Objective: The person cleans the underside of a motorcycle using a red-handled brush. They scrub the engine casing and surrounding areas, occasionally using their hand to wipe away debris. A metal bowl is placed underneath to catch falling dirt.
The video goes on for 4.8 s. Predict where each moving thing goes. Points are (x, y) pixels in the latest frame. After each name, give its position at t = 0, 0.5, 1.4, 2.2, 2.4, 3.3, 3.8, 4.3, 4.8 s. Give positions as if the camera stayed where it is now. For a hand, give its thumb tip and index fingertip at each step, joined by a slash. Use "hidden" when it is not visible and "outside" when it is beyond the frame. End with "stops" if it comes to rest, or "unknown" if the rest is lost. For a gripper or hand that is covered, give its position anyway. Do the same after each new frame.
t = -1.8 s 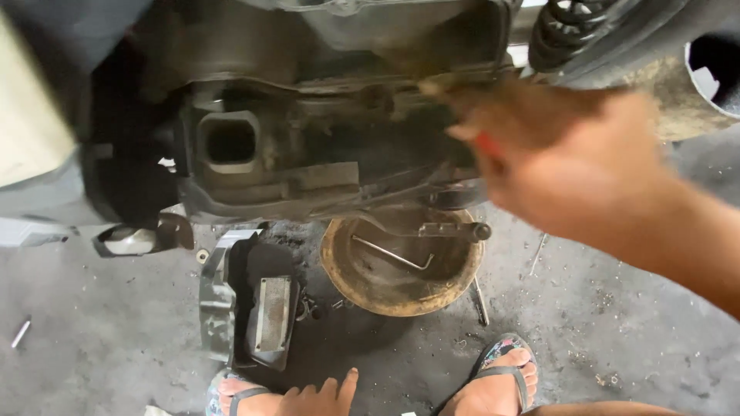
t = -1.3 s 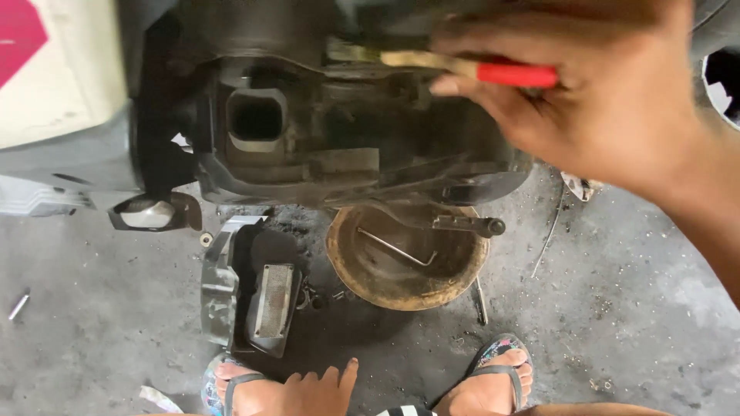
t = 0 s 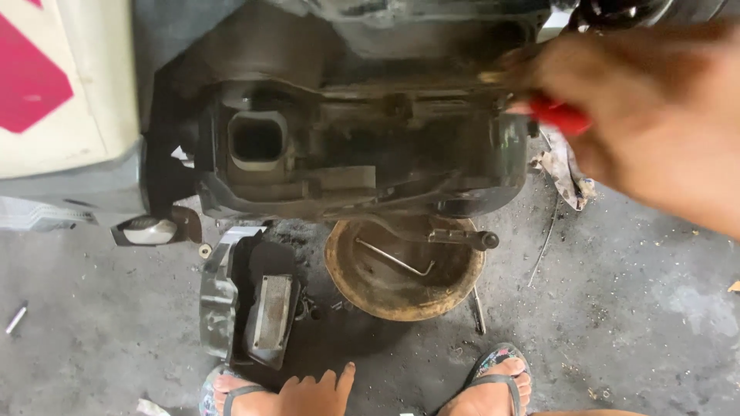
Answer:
red-handled brush: (526, 98) (665, 185) (661, 271) (624, 274) (625, 275) (634, 291) (575, 313) (570, 297) (576, 295)
small dark rag: hidden hidden (477, 59) (466, 60) (469, 61) (467, 78) (583, 183) (467, 57) (465, 45)
left hand: (338, 404)/(352, 364) (447, 305)/(434, 265) (497, 85)/(488, 88) (492, 98)/(475, 96) (486, 100)/(473, 94) (499, 77)/(485, 69) (615, 180)/(578, 168) (483, 89)/(478, 75) (491, 76)/(472, 68)
right hand: (559, 72)/(539, 66) (638, 193)/(658, 186) (659, 287)/(658, 272) (625, 288)/(622, 273) (622, 291)/(624, 273) (629, 309)/(635, 289) (581, 329)/(573, 310) (577, 310)/(574, 295) (583, 309)/(579, 292)

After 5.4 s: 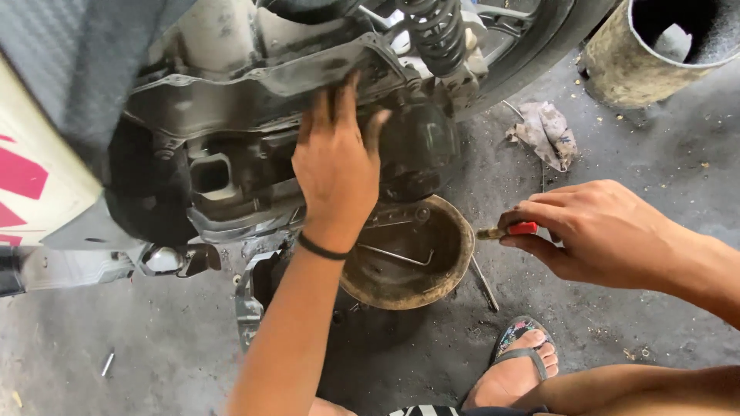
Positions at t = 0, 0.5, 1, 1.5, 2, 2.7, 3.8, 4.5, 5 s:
red-handled brush: (506, 231) (495, 234) (498, 235) (495, 235) (490, 237) (488, 234) (481, 242) (474, 250) (472, 252)
small dark rag: (338, 83) (358, 71) (331, 70) (318, 79) (338, 84) (301, 90) hidden (299, 104) (297, 86)
left hand: (379, 110)/(361, 83) (385, 86)/(377, 74) (375, 91)/(340, 70) (356, 91)/(354, 88) (342, 94)/(349, 105) (341, 105)/(341, 96) (408, 133)/(403, 95) (319, 112)/(322, 113) (311, 121)/(312, 92)
right hand: (512, 241)/(511, 229) (500, 242)/(499, 232) (508, 245)/(505, 235) (503, 244)/(501, 233) (499, 247)/(495, 236) (494, 243)/(496, 235) (489, 250)/(486, 242) (481, 258)/(480, 249) (480, 262)/(477, 253)

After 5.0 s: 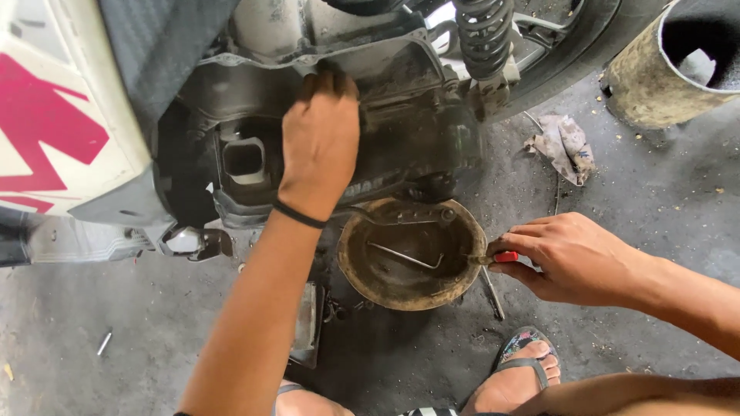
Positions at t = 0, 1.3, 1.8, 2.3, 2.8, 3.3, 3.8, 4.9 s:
red-handled brush: (490, 258) (512, 278) (505, 280) (501, 278) (507, 278) (506, 274) (510, 276) (497, 275)
small dark rag: (328, 79) (273, 101) (279, 82) (289, 84) (294, 81) (286, 79) (264, 81) (397, 70)
left hand: (339, 115)/(343, 86) (294, 102)/(295, 128) (293, 113)/(300, 120) (301, 126)/(310, 111) (333, 104)/(328, 100) (321, 99)/(326, 95) (325, 96)/(298, 85) (458, 145)/(413, 68)
right hand: (497, 268)/(495, 259) (521, 288)/(519, 277) (509, 290)/(510, 278) (506, 290)/(509, 278) (511, 290)/(515, 280) (509, 286)/(511, 274) (513, 285)/(513, 275) (498, 285)/(500, 274)

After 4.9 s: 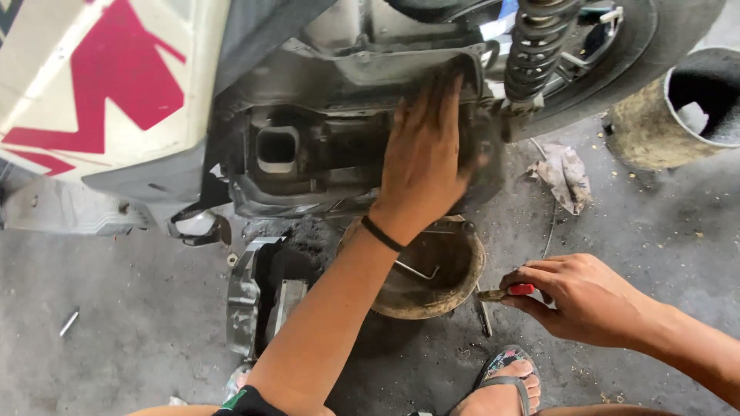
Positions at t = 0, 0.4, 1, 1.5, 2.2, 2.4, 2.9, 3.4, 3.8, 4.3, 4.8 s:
small dark rag: (439, 81) (443, 81) (420, 82) (446, 91) (415, 98) (408, 108) (455, 133) (391, 122) (330, 111) (292, 71) (307, 74)
left hand: (486, 162)/(459, 82) (494, 151)/(453, 84) (512, 138)/(452, 91) (525, 164)/(468, 101) (497, 165)/(441, 114) (496, 155)/(443, 104) (518, 161)/(471, 131) (468, 163)/(416, 144) (421, 174)/(373, 127) (391, 145)/(306, 94) (378, 147)/(302, 77)

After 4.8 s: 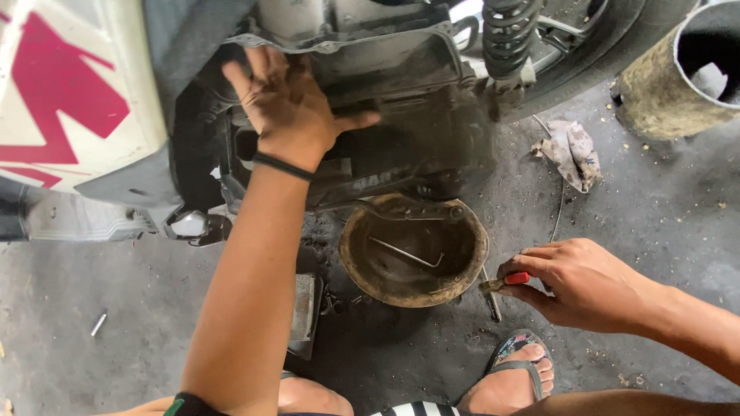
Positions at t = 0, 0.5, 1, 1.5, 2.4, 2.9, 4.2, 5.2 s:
red-handled brush: (504, 282) (509, 284) (512, 290) (515, 288) (512, 286) (520, 278) (513, 252) (516, 257)
small dark rag: (287, 69) (318, 80) (413, 99) (410, 120) (301, 97) (353, 89) (360, 76) (347, 75)
left hand: (366, 137)/(283, 73) (423, 117)/(349, 134) (502, 109)/(425, 135) (497, 172)/(446, 118) (411, 130)/(325, 89) (408, 76)/(373, 122) (395, 61)/(351, 90) (400, 68)/(331, 98)
right hand: (506, 289)/(512, 284) (513, 294)/(513, 287) (516, 297)/(520, 289) (518, 298)/(519, 289) (516, 296)/(517, 285) (524, 291)/(524, 274) (511, 266)/(516, 248) (514, 272)/(519, 252)

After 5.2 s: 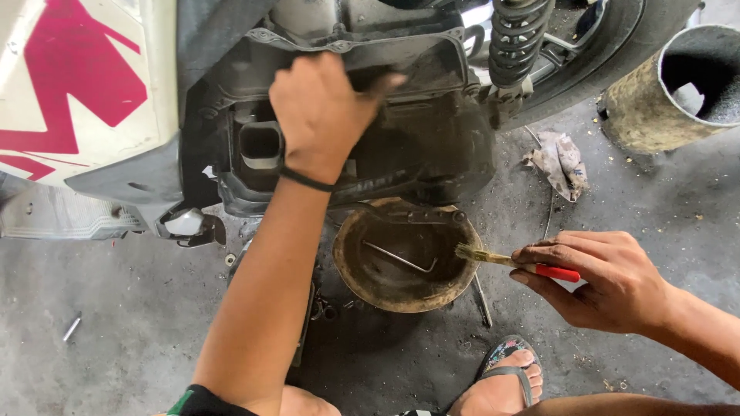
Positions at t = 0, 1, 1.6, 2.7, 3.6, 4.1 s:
red-handled brush: (517, 262) (512, 266) (510, 267) (582, 233) (572, 281) (567, 279)
small dark rag: (353, 79) (347, 68) (357, 66) (403, 73) (407, 82) (408, 74)
left hand: (405, 74)/(335, 100) (388, 57)/(342, 71) (390, 71)/(348, 75) (423, 94)/(424, 75) (410, 93)/(408, 105) (408, 92)/(412, 105)
right hand: (515, 278)/(521, 258) (512, 279)/(515, 262) (510, 282)/(514, 263) (572, 219)/(604, 232) (558, 264)/(582, 270) (563, 273)/(582, 283)

